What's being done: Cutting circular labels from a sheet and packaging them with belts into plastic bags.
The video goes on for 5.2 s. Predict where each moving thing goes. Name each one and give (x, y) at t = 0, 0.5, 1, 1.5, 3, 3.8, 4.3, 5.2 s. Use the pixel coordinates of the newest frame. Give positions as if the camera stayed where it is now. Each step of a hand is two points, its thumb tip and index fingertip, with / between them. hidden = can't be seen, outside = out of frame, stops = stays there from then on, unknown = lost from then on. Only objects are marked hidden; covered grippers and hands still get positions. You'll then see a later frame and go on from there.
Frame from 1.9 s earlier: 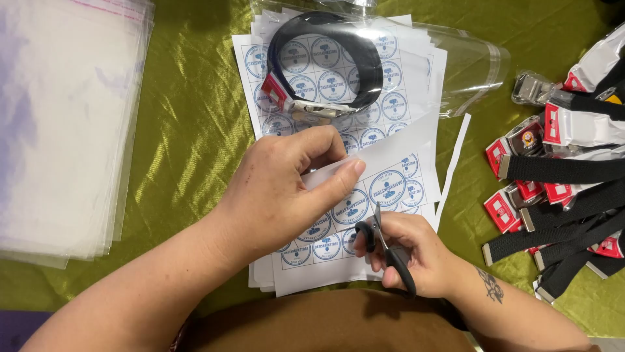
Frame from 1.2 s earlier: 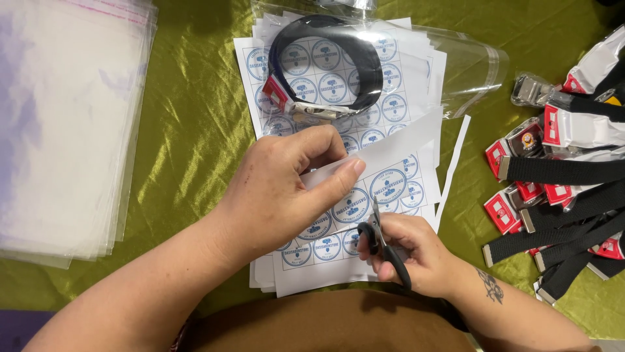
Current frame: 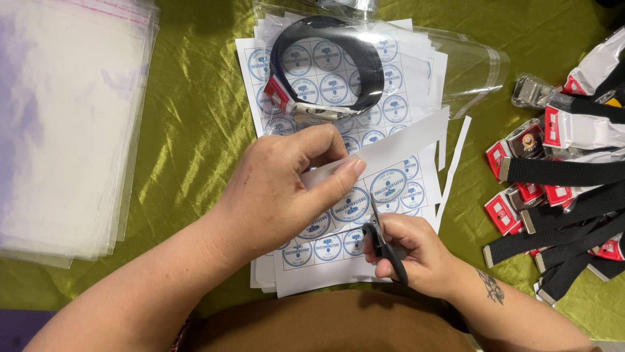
black-handled scissors: (381, 241) (382, 242) (381, 240) (379, 239) (389, 235) (428, 212) (406, 223) (478, 176)
paper strip of round blue labels: (355, 194) (358, 198) (356, 197) (356, 198) (362, 187) (333, 183) (312, 258) (379, 127)
left hand: (358, 168)/(331, 180) (363, 175)/(336, 185) (361, 172)/(337, 184) (361, 175)/(337, 184) (356, 165)/(347, 131) (335, 149)/(361, 129) (358, 250)/(388, 159) (380, 188)/(356, 162)
right hand: (382, 269)/(371, 254) (385, 274)/(369, 254) (379, 267)/(370, 254) (375, 263)/(372, 255) (390, 255)/(373, 246) (420, 235)/(400, 217) (377, 238)/(377, 222) (430, 174)/(441, 172)

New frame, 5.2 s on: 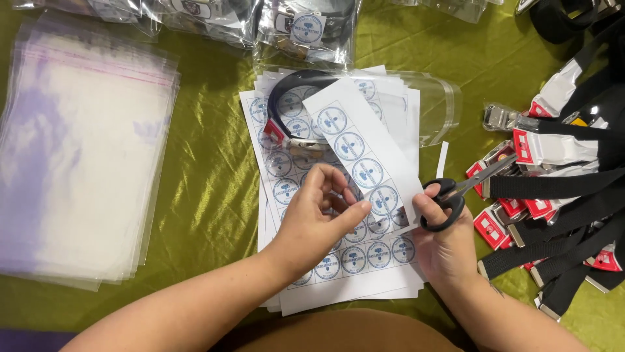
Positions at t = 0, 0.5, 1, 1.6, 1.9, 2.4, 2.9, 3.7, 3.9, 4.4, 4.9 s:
black-handled scissors: (456, 194) (441, 216) (365, 247) (369, 243) stops
paper strip of round blue labels: (363, 156) (313, 130) (328, 152) (337, 158) (339, 159) (339, 158) (337, 156) (337, 154) (341, 157) stops
left hand: (366, 207)/(345, 186) (335, 164)/(297, 190) (343, 179)/(324, 192) (354, 190)/(341, 202) (356, 192)/(344, 202) (356, 190)/(338, 205) (354, 188)/(334, 205) (353, 189)/(335, 204) (357, 194)/(331, 212) (358, 195)/(329, 212) (360, 197)/(335, 213)
right hand: (413, 195)/(424, 192) (429, 239)/(416, 218) (379, 282)/(362, 275) (382, 273)/(363, 274) (384, 273)/(366, 275) (381, 271)/(370, 275) (376, 267)/(371, 278) (372, 264)/(377, 278) (375, 267)/(374, 277) (374, 265)/(374, 276) (372, 258)/(376, 277)

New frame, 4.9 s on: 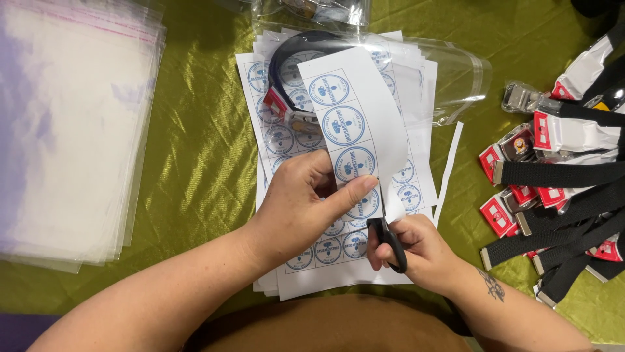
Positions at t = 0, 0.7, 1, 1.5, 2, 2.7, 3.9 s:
black-handled scissors: (386, 234) (399, 233) (405, 210) (409, 202) (412, 210) stops
paper strip of round blue labels: (358, 135) (329, 208) stops
single round blue label: hidden (307, 152) (340, 190) (340, 184) (379, 211) (386, 206) (394, 199)
left hand: (371, 182)/(341, 199) (307, 120)/(237, 29) (353, 176)/(360, 162) (355, 166)/(359, 157) (382, 203)/(390, 182) (379, 202)/(387, 179) (383, 210)/(380, 208)
right hand: (378, 248)/(379, 265) (405, 254)/(411, 262) (417, 234)/(425, 208) (421, 238)/(434, 194) (397, 224)/(395, 216) (406, 199)/(397, 196) (412, 196)/(409, 190)

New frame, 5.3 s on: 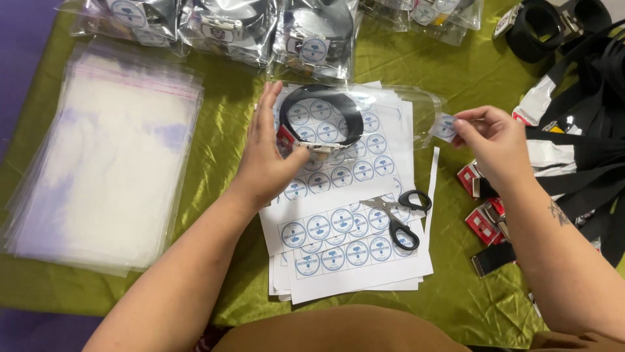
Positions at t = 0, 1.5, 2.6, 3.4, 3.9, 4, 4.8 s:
single round blue label: (444, 127) (350, 160) (340, 164) hidden hidden hidden hidden
coiled black belt in clear bag: (321, 120) (324, 126) (324, 126) (327, 149) (328, 173) (327, 173) (334, 138)
left hand: (305, 149)/(281, 84) (330, 170)/(311, 102) (328, 175)/(313, 101) (336, 162)/(293, 121) (291, 129)/(284, 135) (293, 126)/(292, 130) (285, 118)/(293, 109)
right hand: (456, 122)/(454, 122) (358, 163)/(353, 157) (348, 163)/(351, 159) (464, 142)/(465, 131) (393, 157)/(387, 152) (384, 151)/(378, 156) (407, 112)/(403, 119)

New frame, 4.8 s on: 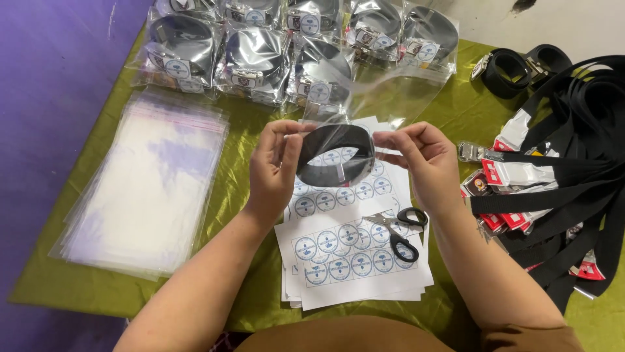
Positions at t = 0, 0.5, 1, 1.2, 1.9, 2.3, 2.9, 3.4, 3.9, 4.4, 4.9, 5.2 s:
coiled black belt in clear bag: (336, 154) (331, 154) (333, 154) (333, 156) (329, 155) (330, 158) (326, 159) (328, 154) (327, 155) (321, 187) (313, 139) (329, 156)
left hand: (297, 136)/(304, 131) (300, 140)/(297, 132) (309, 144)/(306, 140) (310, 144)/(309, 141) (295, 135)/(294, 134) (295, 136)/(292, 130) (289, 132)/(279, 128) (286, 128)/(291, 114) (291, 128)/(291, 127) (270, 118)/(287, 134) (276, 129)/(300, 128) (299, 136)/(320, 141)
right hand: (394, 133)/(392, 139) (393, 137)/(388, 141) (391, 136)/(389, 140) (391, 137)/(388, 140) (393, 135)/(389, 138) (391, 136)/(391, 134) (387, 141)/(392, 139) (393, 139)/(394, 130) (391, 137)/(391, 132) (383, 149)/(380, 153) (386, 146)/(371, 148) (369, 150)/(360, 152)

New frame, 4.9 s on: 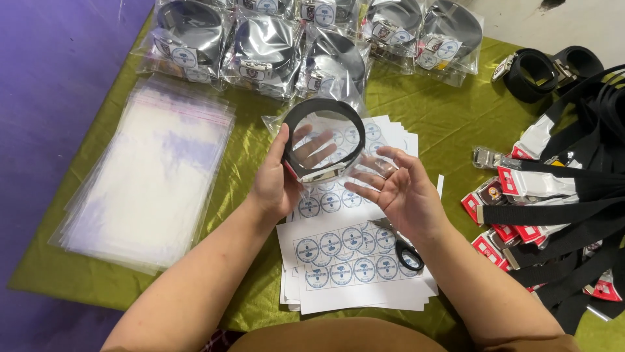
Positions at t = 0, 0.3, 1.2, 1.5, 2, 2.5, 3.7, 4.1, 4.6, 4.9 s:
coiled black belt in clear bag: (323, 140) (339, 158) (340, 163) (413, 106) (452, 82) (399, 91) (391, 88) (391, 89) (400, 96) (400, 96)
black belt with silver buckle: (489, 157) (489, 157) (489, 157) (489, 157) (489, 157) (489, 157) (489, 157) (489, 157) (501, 146) (505, 142)
left hand: (285, 127)/(310, 127) (308, 136)/(330, 142) (313, 137)/(327, 143) (342, 171)/(330, 138) (351, 199)/(342, 156) (351, 209)/(341, 169) (352, 208)/(343, 163) stops
right hand: (400, 151)/(384, 152) (382, 154)/(372, 155) (368, 169)/(358, 158) (447, 123)/(436, 116) (482, 99)/(471, 96) (421, 93)/(422, 99) (379, 87)/(387, 66) (380, 87)/(385, 70) (480, 161)/(477, 127) (515, 151)/(513, 141)

